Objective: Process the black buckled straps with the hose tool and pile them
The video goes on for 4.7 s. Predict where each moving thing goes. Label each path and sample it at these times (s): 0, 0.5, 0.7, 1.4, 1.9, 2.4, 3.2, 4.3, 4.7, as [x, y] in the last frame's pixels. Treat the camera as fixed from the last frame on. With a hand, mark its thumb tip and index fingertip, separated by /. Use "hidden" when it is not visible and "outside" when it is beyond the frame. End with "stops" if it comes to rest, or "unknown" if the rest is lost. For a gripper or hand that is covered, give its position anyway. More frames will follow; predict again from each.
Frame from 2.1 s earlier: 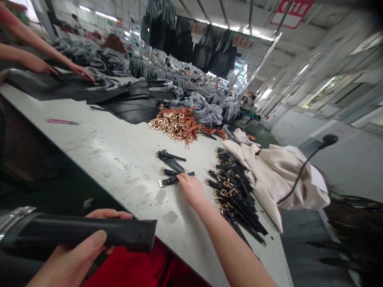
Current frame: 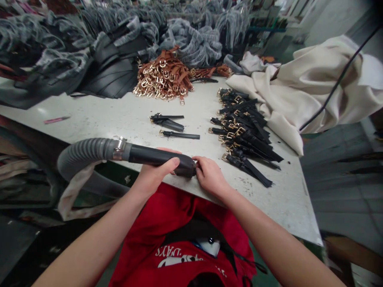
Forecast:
black nozzle tool with grey ribbed hose: [150, 156] [136, 160] [152, 160] [88, 183] [98, 194] [145, 161] [104, 188] [149, 178] [113, 193]
black strap with gold buckle: [196, 167] [193, 171] [196, 170] [192, 172] [193, 170] [197, 170] [195, 179] [203, 178] [197, 178]
left hand: [173, 161]/[173, 156] [174, 162]/[172, 157] [176, 165]/[173, 160] [124, 175]/[126, 171] [133, 188]/[136, 182] [172, 163]/[170, 160] [140, 185]/[138, 177] [171, 175]/[166, 171] [148, 185]/[145, 179]
right hand: [197, 169]/[191, 160] [197, 167]/[190, 159] [197, 166]/[191, 159] [194, 171]/[189, 166] [192, 176]/[190, 172] [197, 173]/[197, 171] [201, 181]/[195, 178] [202, 181]/[195, 174] [199, 181]/[194, 175]

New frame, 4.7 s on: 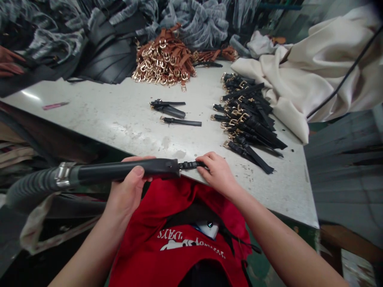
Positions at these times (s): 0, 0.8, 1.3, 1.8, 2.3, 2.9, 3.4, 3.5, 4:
black nozzle tool with grey ribbed hose: [114, 171] [127, 169] [148, 153] [142, 142] [97, 168] [105, 175] [100, 177] [97, 180] [105, 181]
left hand: [148, 165]/[145, 161] [156, 164]/[151, 161] [172, 154]/[169, 152] [182, 143]/[175, 147] [135, 159]/[133, 157] [141, 170]/[139, 165] [140, 171]/[138, 167] [139, 173]/[136, 168] [143, 174]/[141, 169]
right hand: [200, 167]/[195, 162] [200, 166]/[195, 161] [201, 166]/[197, 161] [201, 165]/[198, 158] [199, 168]/[197, 159] [189, 164]/[189, 164] [191, 168]/[185, 166] stops

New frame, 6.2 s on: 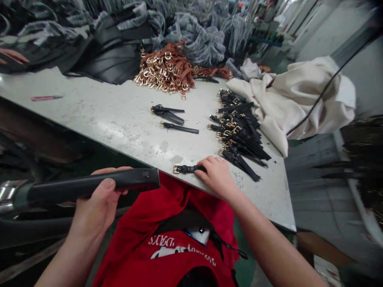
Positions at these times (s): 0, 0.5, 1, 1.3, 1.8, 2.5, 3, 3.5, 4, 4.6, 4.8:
black nozzle tool with grey ribbed hose: [78, 187] [82, 183] [86, 180] [75, 182] [72, 169] [74, 182] [69, 187] [130, 162] [120, 166] [75, 180] [83, 181]
black strap with gold buckle: [196, 168] [243, 157] hidden hidden hidden hidden hidden hidden hidden hidden hidden
black strap with gold buckle: [180, 128] [180, 128] [180, 128] [173, 128] [190, 161] [187, 166] [187, 169] [191, 170] [188, 172] [189, 171] [190, 168]
right hand: [197, 170]/[197, 167] [238, 157]/[232, 154] [217, 138]/[216, 131] [176, 132]/[173, 128] [187, 166]/[186, 159] [177, 165]/[175, 163] [173, 164]/[176, 169] [189, 169]/[185, 170] [188, 169]/[186, 170] [184, 171]/[185, 168] [186, 173]/[187, 171]

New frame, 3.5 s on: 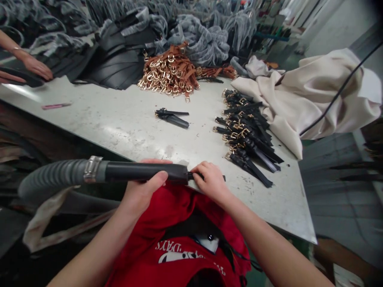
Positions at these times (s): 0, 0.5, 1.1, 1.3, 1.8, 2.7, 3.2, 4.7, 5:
black nozzle tool with grey ribbed hose: [133, 171] [122, 177] [77, 195] [84, 195] [146, 165] [134, 163] [134, 163] [130, 168] [137, 165]
left hand: [162, 174]/[159, 168] [162, 176]/[157, 168] [112, 185]/[115, 176] [117, 189]/[123, 178] [167, 164]/[164, 160] [163, 162]/[160, 161] [164, 165]/[161, 162] [157, 171]/[155, 165] [166, 167]/[163, 163]
right hand: [194, 175]/[190, 175] [193, 174]/[190, 176] [189, 176]/[190, 173] [191, 179]/[192, 177] [197, 176]/[193, 173] [195, 179]/[192, 175] [203, 182]/[199, 177] [202, 181]/[196, 177] [202, 181]/[196, 178]

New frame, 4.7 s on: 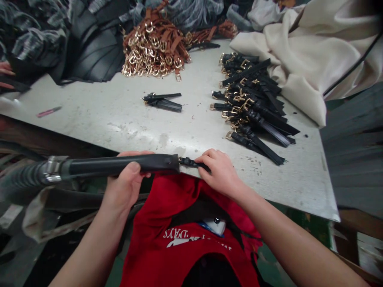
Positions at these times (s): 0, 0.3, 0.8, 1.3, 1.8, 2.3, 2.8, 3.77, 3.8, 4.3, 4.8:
black nozzle tool with grey ribbed hose: [108, 166] [115, 161] [109, 154] [133, 156] [86, 180] [140, 158] [140, 158] [110, 160] [120, 156] [149, 139] [142, 136]
black strap with gold buckle: [199, 164] [199, 164] [198, 164] [201, 164] [199, 163] [206, 163] [205, 162] [197, 155] [197, 155] [203, 154] [201, 154]
left hand: [140, 164]/[141, 157] [150, 159]/[149, 155] [133, 146]/[137, 144] [160, 157]/[159, 151] [117, 172]/[120, 164] [181, 166]/[176, 156] [178, 162]/[173, 153] [153, 154]/[149, 149] [158, 151]/[154, 147] [182, 147]/[179, 141] [179, 141]/[176, 138]
right hand: [201, 166]/[195, 163] [201, 166]/[194, 164] [200, 166]/[195, 163] [201, 166]/[197, 163] [202, 167]/[196, 162] [204, 167]/[197, 155] [205, 169]/[196, 155] [201, 153]/[197, 154] [201, 153]/[197, 154] [204, 152]/[199, 146] [203, 153]/[197, 145]

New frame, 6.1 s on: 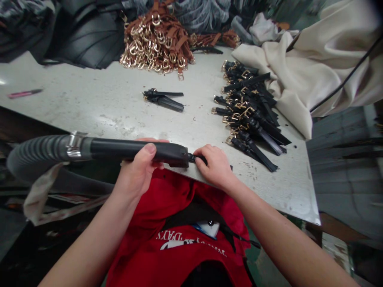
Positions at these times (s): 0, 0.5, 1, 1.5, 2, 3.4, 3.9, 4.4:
black nozzle tool with grey ribbed hose: [124, 149] [138, 147] [61, 179] [118, 171] [147, 163] hidden hidden [59, 172]
black strap with gold buckle: [200, 159] [200, 158] [200, 162] [204, 167] [207, 165] [263, 108] hidden hidden
small bunch of black buckled straps: [163, 99] [163, 99] [163, 99] [163, 99] [163, 99] [163, 99] [158, 102] [181, 131]
left hand: [153, 145]/[155, 145] [180, 149]/[177, 147] [98, 164]/[112, 161] [148, 165]/[150, 161] [190, 164]/[186, 158] unknown
right hand: [197, 158]/[194, 158] [202, 153]/[195, 148] [195, 159]/[196, 160] [205, 169]/[198, 163] [208, 166]/[199, 153] [268, 102]/[261, 105] [157, 108]/[157, 93] [184, 134]/[182, 125]

